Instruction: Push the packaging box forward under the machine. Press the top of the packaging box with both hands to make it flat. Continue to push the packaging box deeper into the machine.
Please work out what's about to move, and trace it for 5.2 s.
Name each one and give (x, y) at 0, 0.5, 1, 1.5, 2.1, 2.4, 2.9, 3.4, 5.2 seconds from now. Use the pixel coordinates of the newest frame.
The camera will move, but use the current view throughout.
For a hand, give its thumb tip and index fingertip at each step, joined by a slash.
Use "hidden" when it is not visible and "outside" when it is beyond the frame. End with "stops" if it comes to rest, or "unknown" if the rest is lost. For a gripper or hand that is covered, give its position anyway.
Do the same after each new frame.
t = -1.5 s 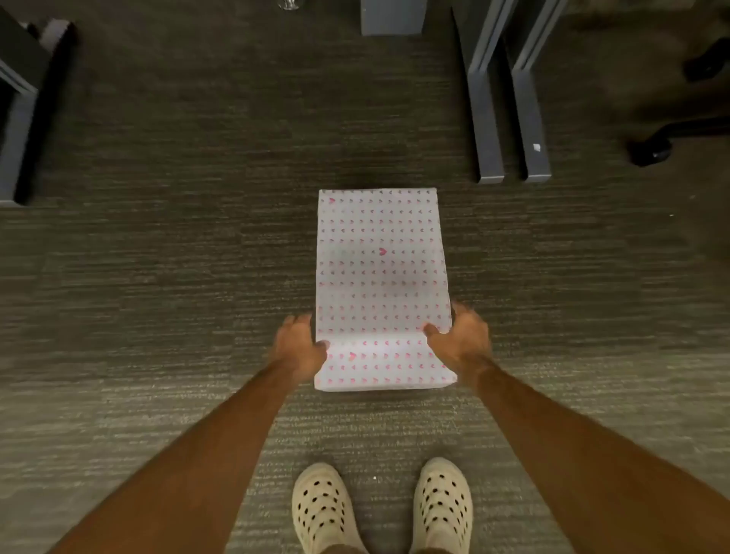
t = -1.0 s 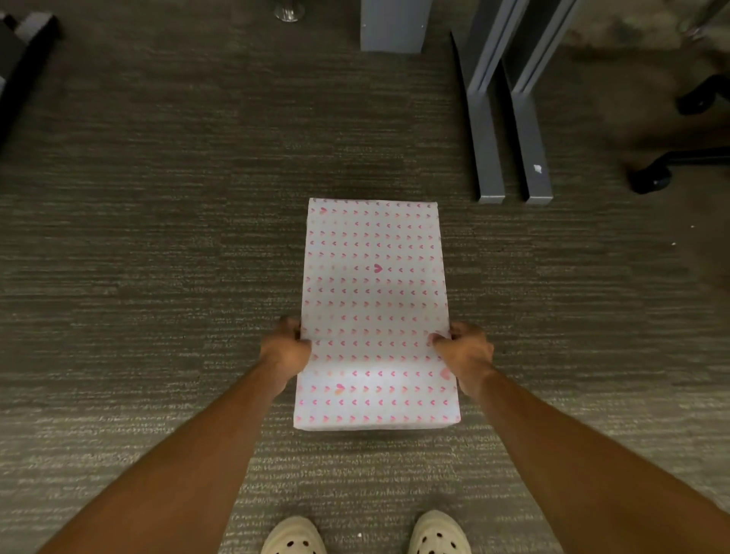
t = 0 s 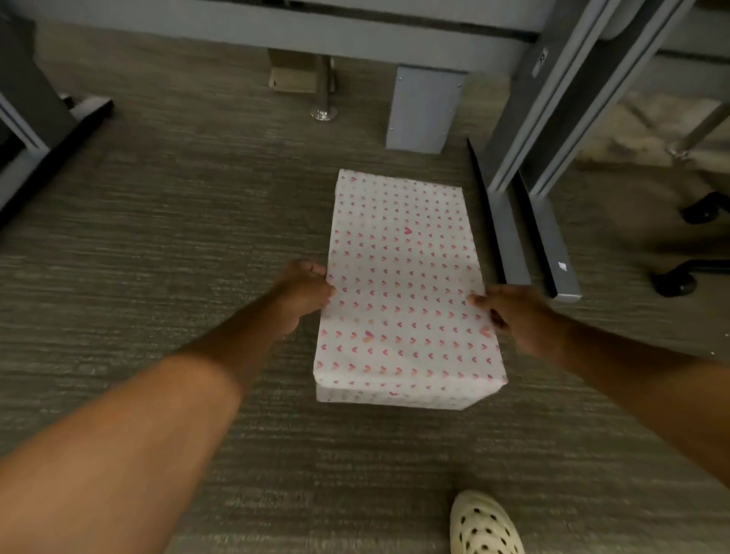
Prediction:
white box with pink hearts: (406, 286) (419, 257) (422, 239) (429, 229) (430, 237) (428, 238) (434, 239) (434, 239) (430, 234)
left hand: (335, 285)/(336, 275) (353, 251)/(357, 245) (362, 234)/(366, 228) (365, 227)/(372, 223) (369, 233)/(375, 229) (386, 239)/(371, 227) (422, 216)/(401, 157) (423, 215)/(402, 152) (379, 228)/(372, 228)
right hand: (468, 297)/(470, 298) (468, 264)/(474, 263) (467, 243)/(472, 242) (472, 229)/(478, 228) (472, 238)/(481, 238) (464, 240)/(475, 238) (440, 219)/(472, 169) (435, 210)/(469, 155) (465, 235)/(477, 234)

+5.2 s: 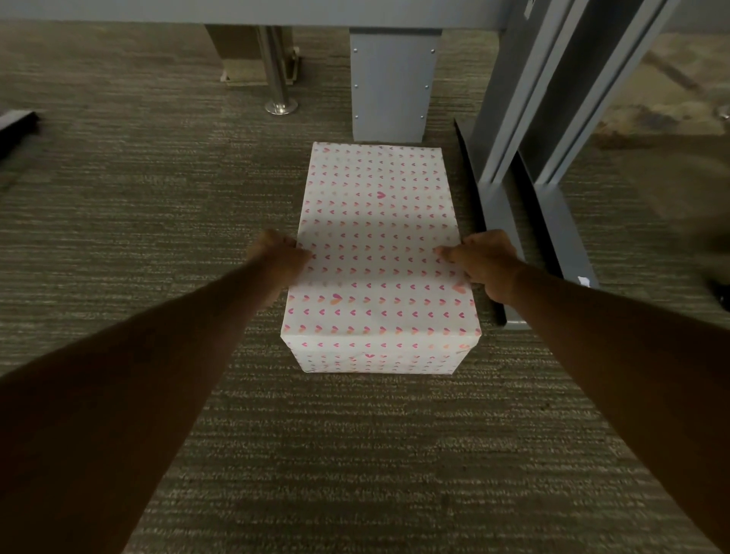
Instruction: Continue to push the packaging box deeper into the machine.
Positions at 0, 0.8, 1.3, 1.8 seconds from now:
white box with pink hearts: (380, 256) (434, 221) (440, 222) (441, 221)
right hand: (434, 252)/(455, 248) (496, 219)/(506, 220) (503, 211)/(510, 214) (497, 209)/(507, 211)

